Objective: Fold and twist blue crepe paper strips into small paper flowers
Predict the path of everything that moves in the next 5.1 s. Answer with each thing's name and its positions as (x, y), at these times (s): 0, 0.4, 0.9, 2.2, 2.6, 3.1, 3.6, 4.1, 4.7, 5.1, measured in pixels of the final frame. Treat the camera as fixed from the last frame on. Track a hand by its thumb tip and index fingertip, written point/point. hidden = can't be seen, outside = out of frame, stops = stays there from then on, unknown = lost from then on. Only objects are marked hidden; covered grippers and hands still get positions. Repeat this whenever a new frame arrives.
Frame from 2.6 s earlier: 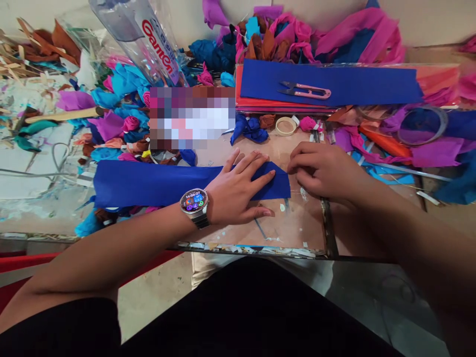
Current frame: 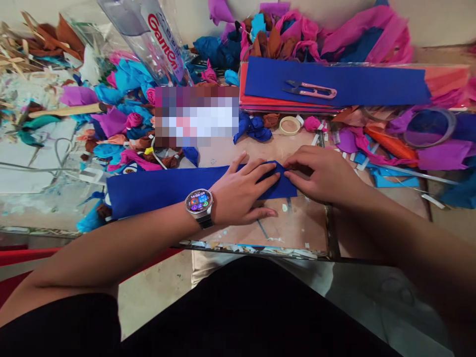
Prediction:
left hand: (278, 216)/(282, 175) (278, 215)/(281, 174) (279, 214)/(278, 172) (278, 204)/(274, 171) (280, 209)/(280, 169) (277, 209)/(280, 171) stops
right hand: (289, 173)/(284, 170) (288, 175)/(277, 167) (292, 180)/(273, 176) (296, 176)/(273, 177) (296, 176)/(272, 176) (297, 176)/(275, 177) (300, 180)/(284, 185) (306, 180)/(298, 190) (300, 182)/(276, 183) (304, 183)/(290, 191)

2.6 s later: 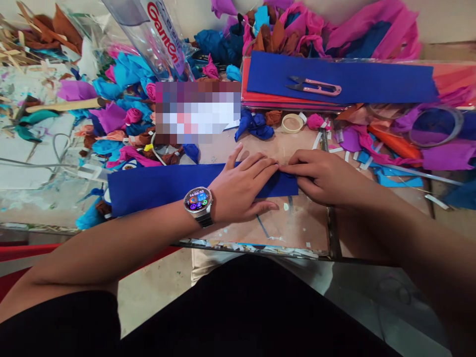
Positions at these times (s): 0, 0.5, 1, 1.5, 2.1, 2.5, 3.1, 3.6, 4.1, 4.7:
blue crepe paper strip: (202, 181) (202, 181) (203, 181) (203, 181) (203, 182) (204, 181) (202, 181) (202, 181) (206, 182) (211, 189)
left hand: (281, 208)/(282, 167) (278, 208)/(282, 170) (279, 208)/(282, 170) (278, 205)/(282, 169) (278, 206)/(283, 169) (278, 204)/(281, 170) (281, 202)/(277, 164) (278, 191)/(282, 159) (276, 185)/(283, 163) (278, 195)/(291, 172)
right hand: (298, 175)/(274, 175) (299, 175)/(277, 175) (302, 178)/(286, 184) (309, 179)/(300, 189) (302, 181)/(278, 181) (307, 181)/(292, 189) (287, 177)/(282, 170) (288, 176)/(279, 171) (287, 178)/(276, 168) (289, 180)/(282, 176)

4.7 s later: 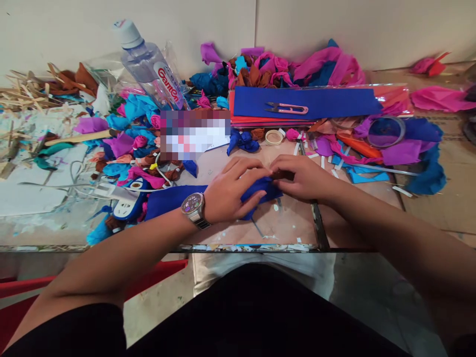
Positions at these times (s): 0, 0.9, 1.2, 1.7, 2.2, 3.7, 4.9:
blue crepe paper strip: (208, 196) (249, 214) (237, 205) (225, 209) (217, 218) (215, 220) (216, 208)
left hand: (264, 196)/(272, 175) (256, 214)/(271, 170) (243, 199)/(255, 171) (252, 176)/(262, 162) (258, 184)/(257, 185) (261, 184)/(257, 190) (252, 183)/(250, 158)
right hand: (275, 184)/(269, 181) (281, 162)/(280, 155) (276, 162)/(275, 150) (270, 171)/(269, 157) (263, 181)/(261, 172) (264, 181)/(261, 171) (269, 171)/(265, 169)

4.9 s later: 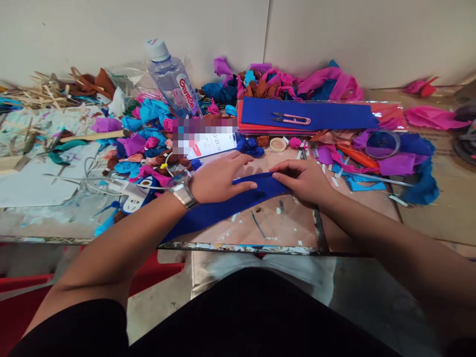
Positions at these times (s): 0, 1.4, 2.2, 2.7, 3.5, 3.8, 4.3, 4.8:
blue crepe paper strip: (222, 208) (230, 163) (222, 170) (219, 173) stops
left hand: (257, 185)/(256, 162) (195, 149)/(198, 147) (278, 167)/(275, 172) (280, 167)/(274, 175) (272, 169)/(271, 168) (271, 168)/(270, 170) (270, 167)/(269, 171) (270, 166)/(267, 174)
right hand: (273, 175)/(269, 173) (276, 165)/(276, 165) (279, 168)/(278, 169) (278, 173)/(279, 176) (278, 176)/(279, 178) (277, 175)/(278, 177) (281, 172)/(281, 175) (277, 176)/(279, 180)

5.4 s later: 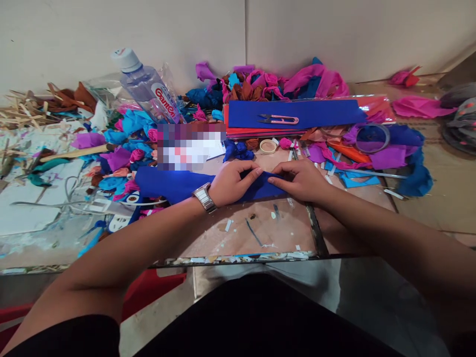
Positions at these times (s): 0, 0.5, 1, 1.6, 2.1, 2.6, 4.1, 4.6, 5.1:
left hand: (264, 170)/(260, 178) (267, 173)/(263, 175) (265, 171)/(261, 175) (266, 167)/(261, 170) (262, 168)/(258, 173) (264, 169)/(260, 175) (261, 162)/(257, 169) (267, 169)/(262, 171) (269, 165)/(264, 169)
right hand: (268, 181)/(271, 183) (268, 178)/(269, 181) (269, 176)/(269, 180) (265, 183)/(262, 181) (268, 184)/(269, 189) (267, 182)/(261, 183) (272, 173)/(273, 181) (270, 176)/(269, 181) (272, 175)/(271, 165)

